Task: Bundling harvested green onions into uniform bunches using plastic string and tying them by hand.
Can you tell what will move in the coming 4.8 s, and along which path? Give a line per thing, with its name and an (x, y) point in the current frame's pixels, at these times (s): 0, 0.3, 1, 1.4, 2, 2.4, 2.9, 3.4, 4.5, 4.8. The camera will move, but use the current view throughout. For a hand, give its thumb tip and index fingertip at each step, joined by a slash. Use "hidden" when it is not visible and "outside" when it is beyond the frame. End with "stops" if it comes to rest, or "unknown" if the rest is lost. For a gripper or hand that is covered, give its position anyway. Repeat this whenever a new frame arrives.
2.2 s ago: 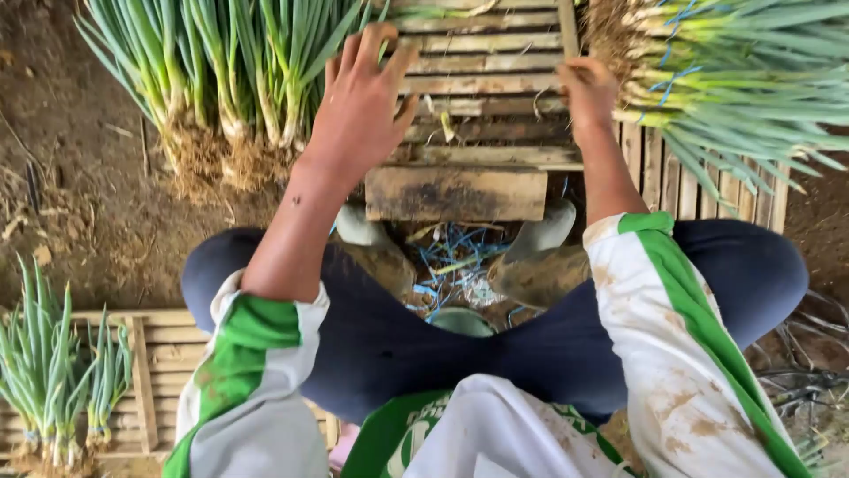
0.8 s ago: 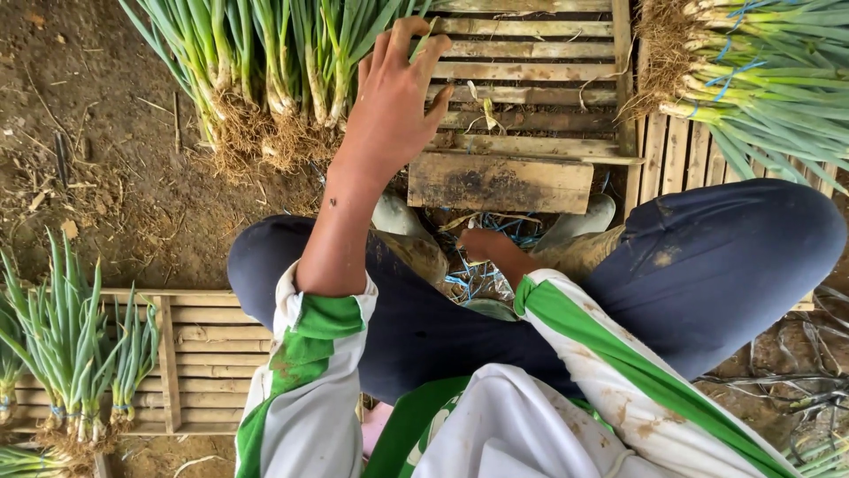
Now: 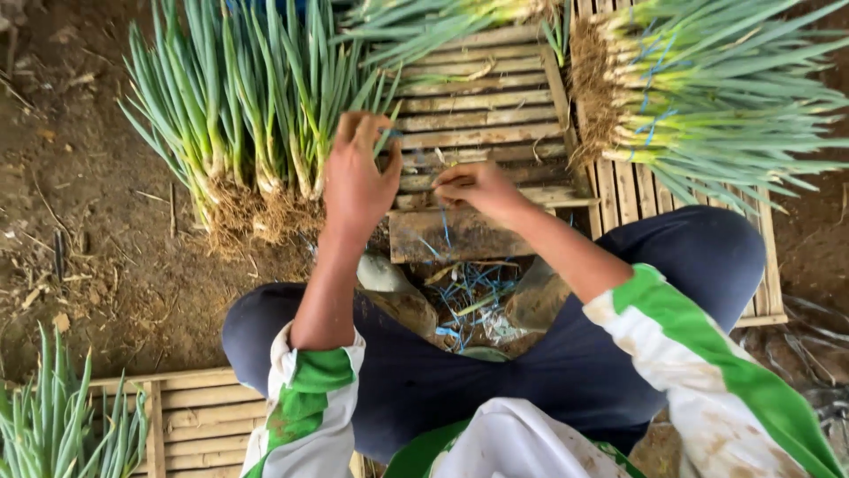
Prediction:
blue plastic string: (440, 206) (478, 157) (467, 162) (482, 188) (479, 191) (477, 189) (477, 196) (477, 201) (458, 205) (456, 207)
left hand: (392, 145)/(392, 130) (449, 157)/(453, 146) (462, 165)/(468, 158) (480, 193)/(483, 187) (467, 164)/(474, 155) (467, 168)/(470, 164) (468, 178)/(463, 171) (459, 168)/(463, 168) (393, 124)/(397, 129) (368, 115)/(374, 119)
right hand: (440, 192)/(438, 184) (484, 162)/(479, 155) (484, 166)/(485, 154) (489, 158)/(487, 154) (481, 172)/(477, 168) (478, 174)/(477, 173) (476, 181)/(472, 177) (472, 195)/(476, 182) (469, 220)/(465, 207) (468, 223)/(464, 209)

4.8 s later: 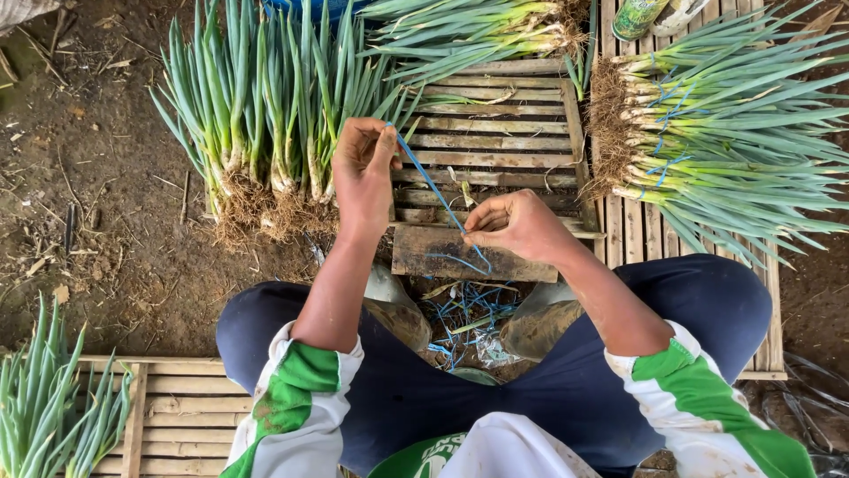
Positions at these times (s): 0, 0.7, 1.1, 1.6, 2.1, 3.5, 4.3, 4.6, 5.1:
blue plastic string: (460, 227) (400, 192) (365, 174) (469, 177) (496, 194) (494, 212) (489, 211) (487, 214) (488, 221)
left hand: (385, 130)/(391, 134) (286, 110)/(282, 111) (216, 132)/(214, 127) (447, 176)/(458, 160) (487, 199)/(492, 194) (483, 191)/(484, 186) (486, 192)/(490, 193) stops
right hand: (470, 244)/(469, 230) (473, 249)/(470, 238) (497, 226)/(496, 215) (509, 192)/(513, 179) (503, 188)/(510, 168) (499, 197)/(496, 192) (493, 204)/(491, 196) (490, 205)/(490, 197) (497, 197)/(491, 194)

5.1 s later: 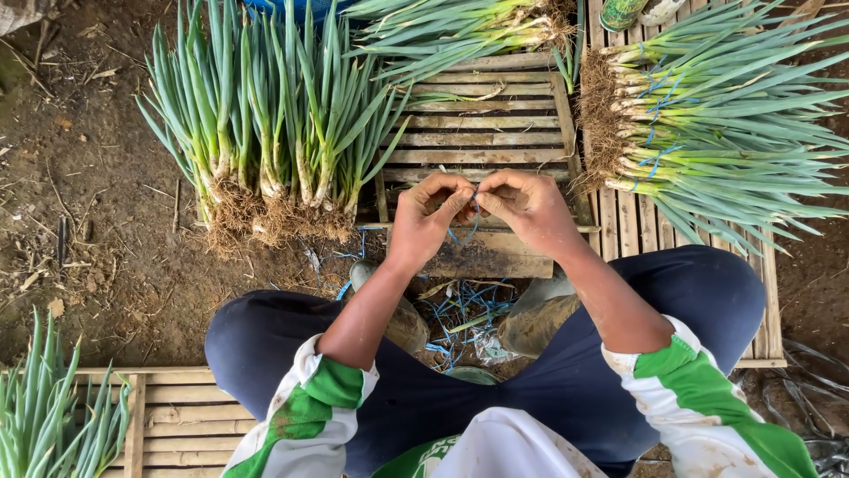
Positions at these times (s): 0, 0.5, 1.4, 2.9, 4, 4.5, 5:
blue plastic string: (475, 220) (480, 235) (476, 218) (481, 238) (474, 236) (471, 235) (463, 230)
left hand: (469, 190)/(474, 192) (466, 192)/(473, 198) (473, 194)/(478, 192) (466, 195)/(470, 193) (432, 164)/(434, 169) (418, 156)/(418, 159) (400, 146)/(400, 149)
right hand: (483, 196)/(478, 193) (483, 194)/(474, 199) (481, 202)/(481, 196) (481, 223)/(486, 191) (481, 239)/(481, 207) (481, 243)/(478, 217) (477, 244)/(478, 222)

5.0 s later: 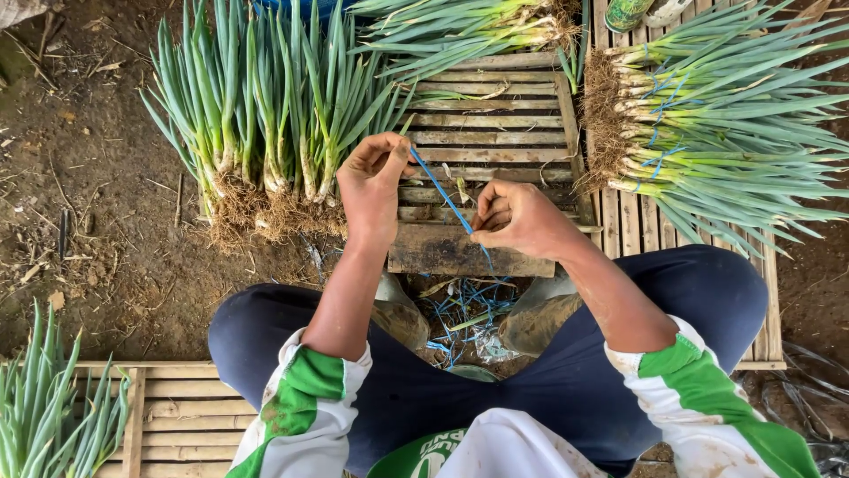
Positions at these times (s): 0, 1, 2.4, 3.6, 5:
blue plastic string: (467, 227) (469, 238) (470, 227) (395, 170) (484, 209)
left hand: (406, 142)/(406, 145) (398, 140)/(396, 140) (379, 97)/(377, 90) (274, 48)/(270, 46) (475, 221)/(480, 215)
right hand: (480, 242)/(482, 219) (477, 245)/(481, 220) (478, 245)/(488, 224) (474, 255)/(488, 229) (494, 213)/(494, 200)

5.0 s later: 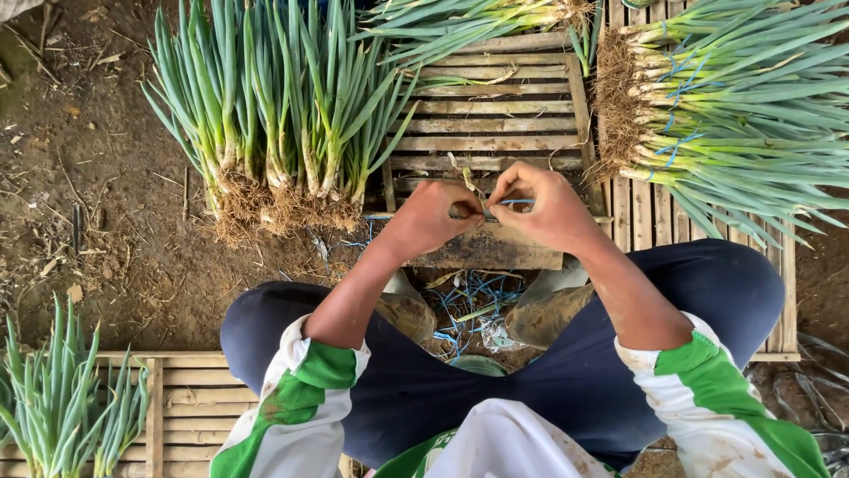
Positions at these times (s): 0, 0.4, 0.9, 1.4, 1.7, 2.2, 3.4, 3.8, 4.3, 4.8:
blue plastic string: (487, 207) (476, 197) (490, 203) (499, 205) (502, 204) (490, 191) (493, 196) (490, 192) (493, 194) (521, 160)
left hand: (478, 220)/(483, 213) (476, 183)/(481, 183) (484, 206)/(489, 201) (485, 220)/(490, 216) (491, 222)/(497, 217) (483, 203)/(486, 195) (487, 194)/(496, 198) (484, 199)/(495, 198) (486, 205)/(490, 200) (490, 215)/(495, 212)
right hand: (497, 212)/(497, 198) (533, 154)/(516, 164) (493, 182)/(494, 191) (513, 164)/(514, 176) (520, 158)/(520, 169) (494, 191)/(493, 188) (497, 194)/(492, 189) (499, 191)/(494, 188) (500, 185)/(496, 190) (520, 159)/(515, 163)

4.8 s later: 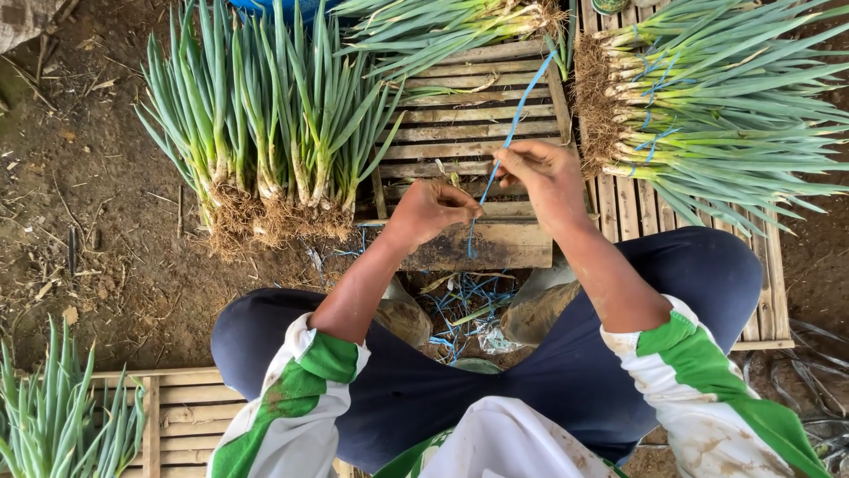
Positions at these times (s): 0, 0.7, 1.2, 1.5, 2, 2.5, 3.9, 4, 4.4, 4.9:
blue plastic string: (501, 155) (593, 122) (565, 134) (561, 125) (540, 131) (536, 134) (526, 135) (522, 135) (502, 147) (492, 213)
bunch of green onions: hidden hidden (258, 134) (258, 134) (255, 130) (249, 123) (304, 120) (303, 116) (302, 105) (452, 103)
left hand: (475, 211)/(479, 208) (468, 234)/(471, 236) (292, 179)/(260, 158) (288, 180)/(256, 166) (275, 179)/(266, 177) (273, 172)/(252, 165) (329, 180)/(290, 175) (325, 175)/(284, 171) (316, 141)/(287, 157) (470, 201)/(443, 156)
right hand: (500, 154)/(495, 159) (600, 103)/(607, 110) (569, 112)/(572, 122) (561, 115)/(565, 121) (537, 114)/(538, 116) (532, 117)/(531, 119) (521, 127)/(522, 127) (519, 129)/(520, 129) (492, 148)/(491, 141) (447, 185)/(460, 168)

